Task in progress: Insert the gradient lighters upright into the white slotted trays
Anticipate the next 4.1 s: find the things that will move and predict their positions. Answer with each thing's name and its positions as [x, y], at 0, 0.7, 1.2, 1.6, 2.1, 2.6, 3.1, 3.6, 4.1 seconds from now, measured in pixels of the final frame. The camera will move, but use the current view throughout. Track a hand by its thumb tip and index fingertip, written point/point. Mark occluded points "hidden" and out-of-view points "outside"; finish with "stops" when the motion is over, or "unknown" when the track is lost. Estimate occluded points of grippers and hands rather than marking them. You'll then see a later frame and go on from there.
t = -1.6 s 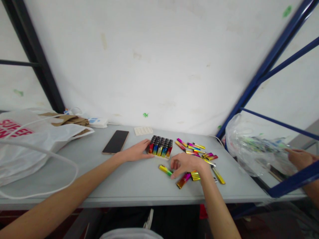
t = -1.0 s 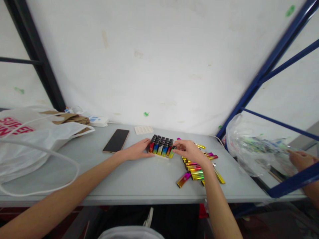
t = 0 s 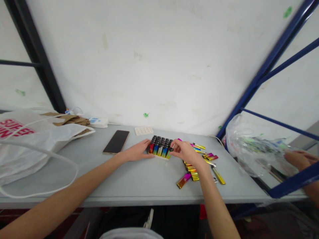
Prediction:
white slotted tray full of lighters: [160, 149] [165, 136] stops
white slotted tray: [144, 131] [143, 131] [143, 147] [166, 157] [167, 155] [167, 156] [168, 155] [168, 155] [169, 158]
green-gold gradient lighter: [169, 153] [173, 139] stops
red-gold gradient lighter: hidden hidden hidden hidden [183, 141] [181, 141] [179, 141] [167, 145] [166, 145]
left hand: [155, 157]/[155, 147] [160, 144]/[154, 134] [137, 157]/[139, 152] [158, 161]/[162, 156] [162, 161]/[160, 149] [158, 164]/[159, 150] [161, 162]/[161, 149] stops
right hand: [170, 154]/[171, 149] [183, 147]/[182, 142] [181, 148]/[181, 149] [181, 147]/[181, 147] [180, 135]/[180, 142] unknown

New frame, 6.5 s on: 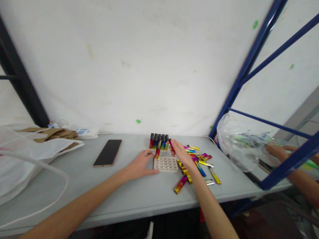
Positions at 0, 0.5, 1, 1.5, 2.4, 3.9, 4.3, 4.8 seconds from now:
pink-gold gradient lighter: [171, 146] [160, 151] [157, 156] stops
pink-gold gradient lighter: [188, 151] [188, 151] [188, 151] [188, 151] [181, 150] [180, 149] [175, 143] [170, 149]
right hand: [171, 139]/[167, 147] [158, 151]/[159, 154] [157, 153]/[160, 158] [153, 158]/[157, 159] [184, 150]/[183, 149] [181, 150]/[178, 150] [175, 146]/[173, 142] [169, 139]/[169, 154]

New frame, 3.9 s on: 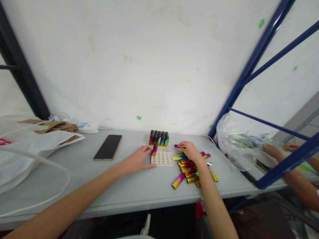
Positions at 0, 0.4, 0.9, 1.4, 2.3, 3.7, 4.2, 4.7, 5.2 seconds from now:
pink-gold gradient lighter: [179, 146] [175, 140] [170, 146] [164, 149] [156, 153] [155, 153] [155, 153] [155, 153] hidden
magenta-gold gradient lighter: [178, 181] [178, 181] [178, 181] [178, 181] [178, 181] [169, 148] [165, 146] [165, 148] [159, 154]
right hand: [180, 147]/[177, 148] [175, 143]/[173, 139] [169, 136]/[169, 150] unknown

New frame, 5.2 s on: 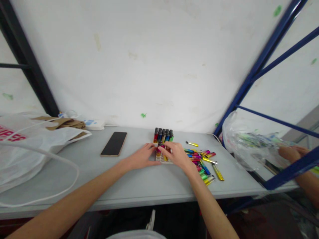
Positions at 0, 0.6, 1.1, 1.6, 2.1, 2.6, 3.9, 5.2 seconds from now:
blue-gold gradient lighter: [189, 151] [189, 151] [187, 150] [185, 137] [181, 138] [177, 143] [159, 153] [158, 157]
blue-gold gradient lighter: [188, 156] [188, 156] [188, 156] [188, 156] hidden hidden hidden [183, 143]
right hand: [159, 148]/[163, 154] [157, 154]/[163, 157] [187, 151]/[187, 151] [182, 137]/[182, 137] [179, 131]/[176, 139] [175, 134]/[176, 147] [158, 156]/[163, 159] [176, 142]/[177, 143]

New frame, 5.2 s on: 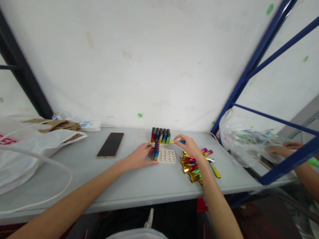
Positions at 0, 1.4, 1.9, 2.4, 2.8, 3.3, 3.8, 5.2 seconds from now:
blue-gold gradient lighter: [179, 142] [172, 140] [163, 149] [162, 148] [161, 149] [161, 149] [161, 149] hidden
silver-gold gradient lighter: [189, 142] [189, 142] [189, 142] [189, 142] [189, 142] [186, 144] [182, 133] [161, 151]
right hand: [173, 140]/[174, 141] [166, 136]/[170, 146] [160, 146]/[165, 152] [160, 151]/[160, 153] [180, 142]/[178, 138] [185, 147]/[183, 143] [180, 134]/[178, 134] [161, 148]/[164, 151]

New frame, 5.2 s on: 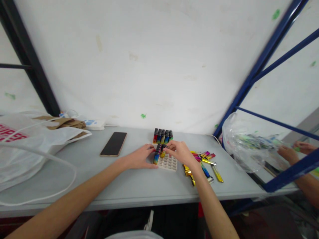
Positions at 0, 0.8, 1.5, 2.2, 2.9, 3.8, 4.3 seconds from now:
red-gold gradient lighter: hidden hidden [193, 154] [186, 141] hidden [168, 149] [164, 153]
right hand: [164, 149]/[166, 151] [167, 149]/[171, 151] [196, 158]/[193, 156] [188, 141]/[187, 141] unknown

